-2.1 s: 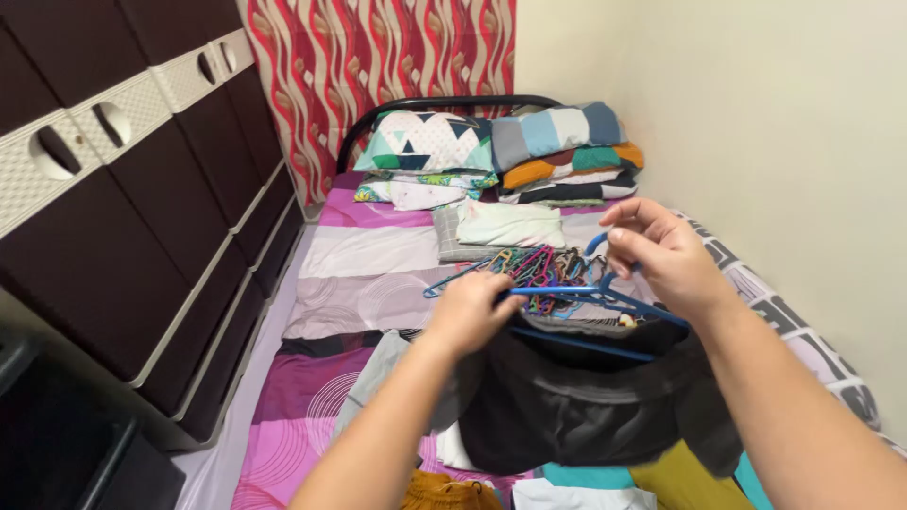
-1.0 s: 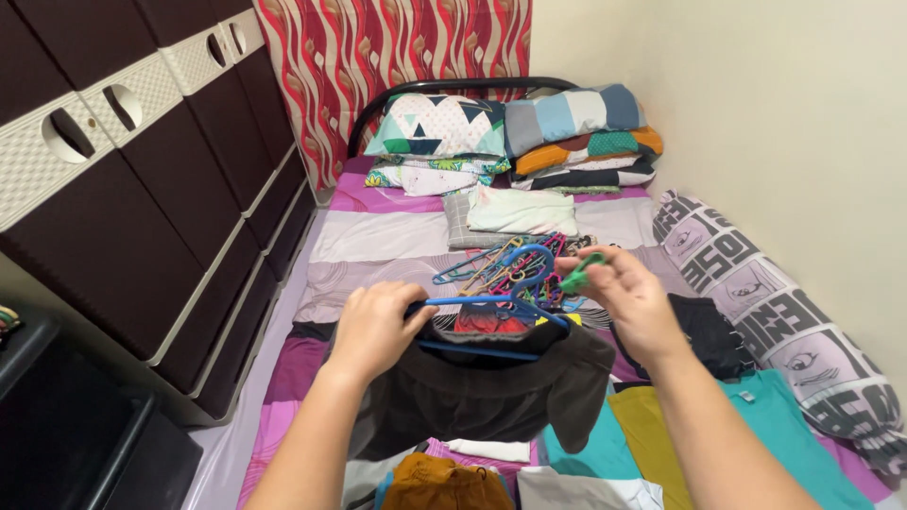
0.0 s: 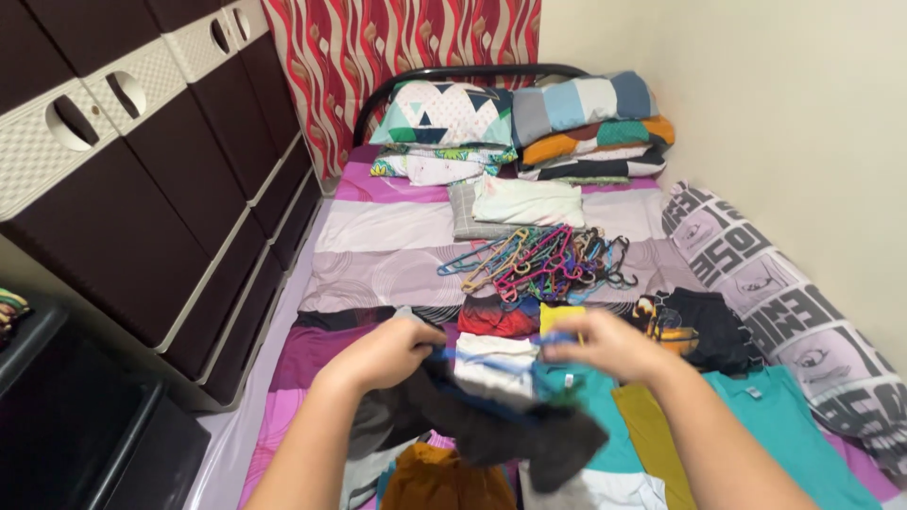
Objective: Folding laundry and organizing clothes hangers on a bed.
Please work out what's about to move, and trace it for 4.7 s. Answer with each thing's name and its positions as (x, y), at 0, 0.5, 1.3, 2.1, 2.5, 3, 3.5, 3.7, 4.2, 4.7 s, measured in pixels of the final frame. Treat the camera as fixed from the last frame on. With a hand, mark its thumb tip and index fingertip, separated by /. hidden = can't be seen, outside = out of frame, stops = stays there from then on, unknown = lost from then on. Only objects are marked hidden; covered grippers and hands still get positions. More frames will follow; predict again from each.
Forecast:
dark gray shorts: (482, 418) (452, 427) (438, 381) (479, 384) (485, 363) (473, 366) (505, 359) (514, 336) (509, 347) (524, 292)
blue plastic hanger: (503, 368) (529, 332) (566, 327) (498, 278) stops
green clothespin: (563, 360) (555, 406) (555, 364) hidden hidden hidden hidden hidden hidden hidden
left hand: (424, 345)/(442, 332) (395, 339)/(403, 334) (424, 347)/(444, 322) (464, 353)/(494, 319) (443, 317)/(443, 246) (438, 296)/(445, 242) (482, 367)/(511, 368) (414, 319)/(481, 312) (379, 271)/(397, 270) (452, 302)/(441, 288)
right hand: (549, 357)/(550, 353) (625, 375)/(608, 378) (618, 386)/(609, 391) (487, 386)/(487, 359) (529, 370)/(517, 374) (513, 378)/(485, 392) (509, 297)/(502, 310) (606, 304)/(574, 286) (668, 302)/(637, 289) (576, 363)/(617, 381)

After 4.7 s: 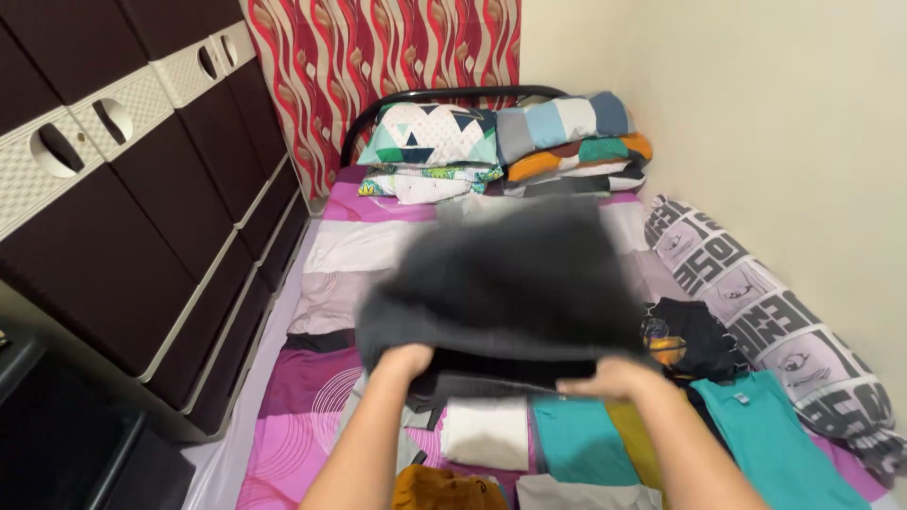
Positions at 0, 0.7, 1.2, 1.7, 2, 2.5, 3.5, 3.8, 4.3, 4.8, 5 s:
dark gray shorts: (510, 297) (502, 364) (568, 372) (541, 375) (499, 304) (501, 286) (526, 348) (520, 315) (692, 403) (740, 334) (773, 330)
left hand: (439, 312)/(428, 298) (426, 327)/(416, 318) (542, 413)/(525, 415) (570, 267)/(559, 263) (442, 176)/(438, 178) (394, 189)/(376, 177) (497, 251)/(516, 261) (539, 262)/(537, 237) (564, 344)/(546, 336) (608, 343)/(602, 331) (605, 419)/(606, 407)
right hand: (565, 364)/(606, 380) (599, 340)/(609, 330) (577, 294)/(583, 291) (559, 305)/(537, 296) (550, 344)/(556, 344) (641, 269)/(647, 248) (574, 269)/(550, 239) (558, 268)/(573, 237) (721, 323)/(710, 290) (769, 355)/(764, 345) (768, 443)/(769, 431)

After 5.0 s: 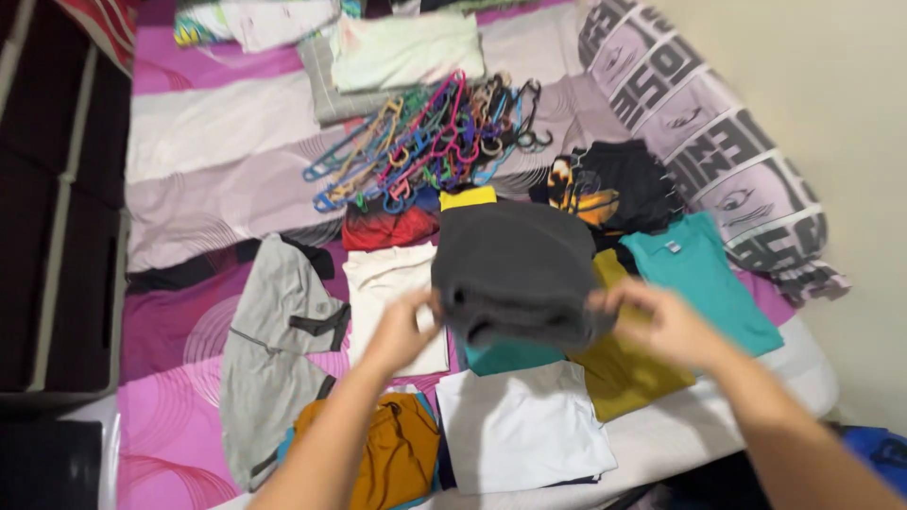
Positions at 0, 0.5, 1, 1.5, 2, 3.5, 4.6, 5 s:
dark gray shorts: (522, 276) (505, 326) (499, 317) (538, 256) (627, 146) (573, 183) stops
charcoal shorts with light gray inside: (281, 354) (281, 354) (281, 354) (281, 354) (281, 354) (220, 304) (84, 185) (330, 356)
red plastic hanger: hidden hidden hidden hidden hidden hidden outside (121, 415)
left hand: (437, 326)/(437, 312) (451, 380)/(449, 380) (453, 343)/(444, 368) (468, 263)/(458, 263) (560, 205)/(539, 172) (184, 343)/(200, 327) outside (233, 274)/(200, 250)
right hand: (610, 326)/(613, 313) (568, 361)/(563, 350) (540, 356)/(551, 371) (601, 274)/(591, 273) (689, 199)/(683, 203) (385, 383)/(381, 375) (218, 283)/(242, 271) (303, 314)/(324, 305)

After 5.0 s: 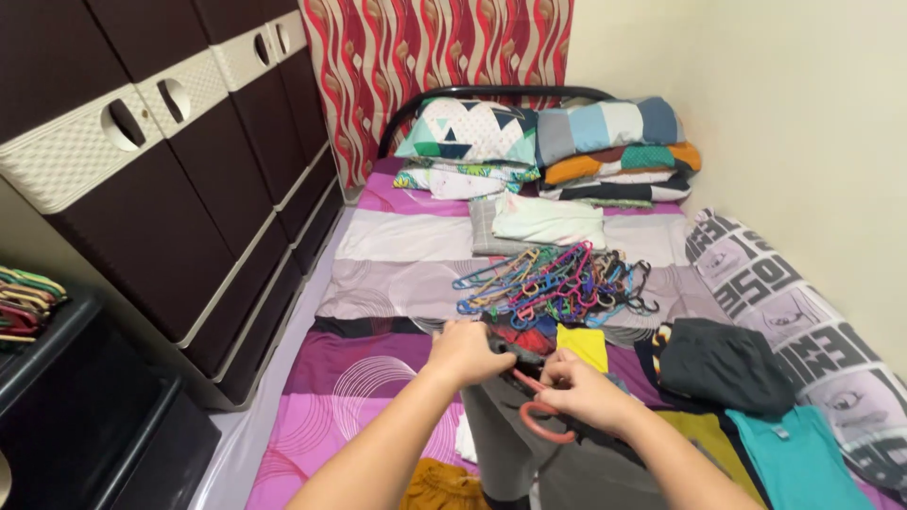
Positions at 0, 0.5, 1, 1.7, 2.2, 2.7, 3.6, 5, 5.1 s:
charcoal shorts with light gray inside: (539, 439) (480, 382) (445, 435) (495, 473) (474, 473) (469, 443) (471, 358) (504, 362) (512, 346)
red plastic hanger: (539, 404) (608, 424) (727, 365) (722, 399) (672, 392) (601, 402) (517, 259) stops
left hand: (515, 358)/(486, 339) (427, 284)/(417, 277) (499, 345)/(486, 336) (504, 384)/(503, 399) (480, 399)/(470, 400) (455, 352)/(456, 364) (446, 298)/(461, 321) (386, 288)/(412, 272) (401, 282)/(411, 280)
right hand: (541, 399)/(551, 397) (573, 439)/(567, 432) (731, 261)/(712, 248) (762, 362)/(740, 364) (770, 379)/(732, 387) (684, 450)/(661, 446) (494, 376)/(510, 349) (591, 316)/(580, 316) (589, 323)/(587, 323)

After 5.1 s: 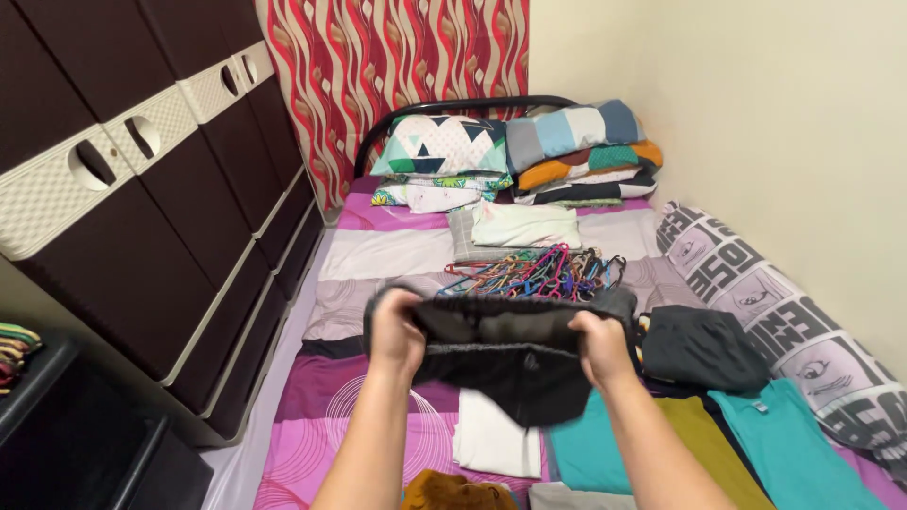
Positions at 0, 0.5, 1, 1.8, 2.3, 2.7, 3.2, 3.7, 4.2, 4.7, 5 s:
charcoal shorts with light gray inside: (503, 354) (494, 350) (512, 396) (534, 312) (550, 314) (499, 340) (534, 346) (542, 367) (557, 374) (523, 399) (583, 464)
left hand: (389, 298)/(400, 295) (457, 298)/(436, 288) (459, 322)/(441, 321) (513, 325)/(480, 309) (465, 275)/(453, 256) (583, 410)/(593, 391) (494, 340)/(515, 349) (337, 292)/(341, 291) (525, 329)/(521, 302) (470, 278)/(446, 261) (553, 351)/(566, 360)
right hand: (578, 327)/(576, 327) (581, 299)/(575, 296) (572, 338)/(570, 339) (595, 237)/(617, 247) (599, 277)/(630, 269) (539, 319)/(545, 309) (524, 326)/(525, 303) (547, 314)/(537, 303) (536, 334)/(530, 317) (584, 400)/(578, 405) (559, 419)/(569, 405)

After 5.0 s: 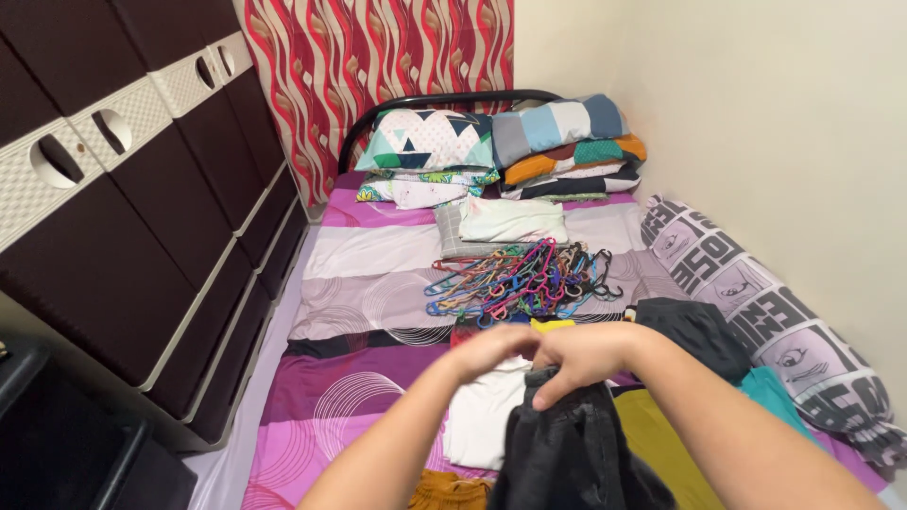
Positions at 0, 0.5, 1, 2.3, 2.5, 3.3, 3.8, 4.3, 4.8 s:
charcoal shorts with light gray inside: (567, 446) (605, 412) (602, 348) (510, 378) (540, 356) (657, 372) (611, 506) (604, 477) (658, 459)
left hand: (534, 337)/(546, 346) (557, 346)/(566, 366) (491, 290)/(466, 270) (563, 331)/(540, 287) (556, 337)/(551, 309) (581, 364)/(577, 347) outside (566, 490)/(543, 494) (608, 444)/(601, 437)
right hand: (544, 404)/(552, 390) (637, 339)/(641, 317) (703, 258)/(712, 242) (566, 301)/(554, 278) (610, 361)/(611, 322) (727, 401)/(720, 362) outside outside (723, 465)/(715, 465)

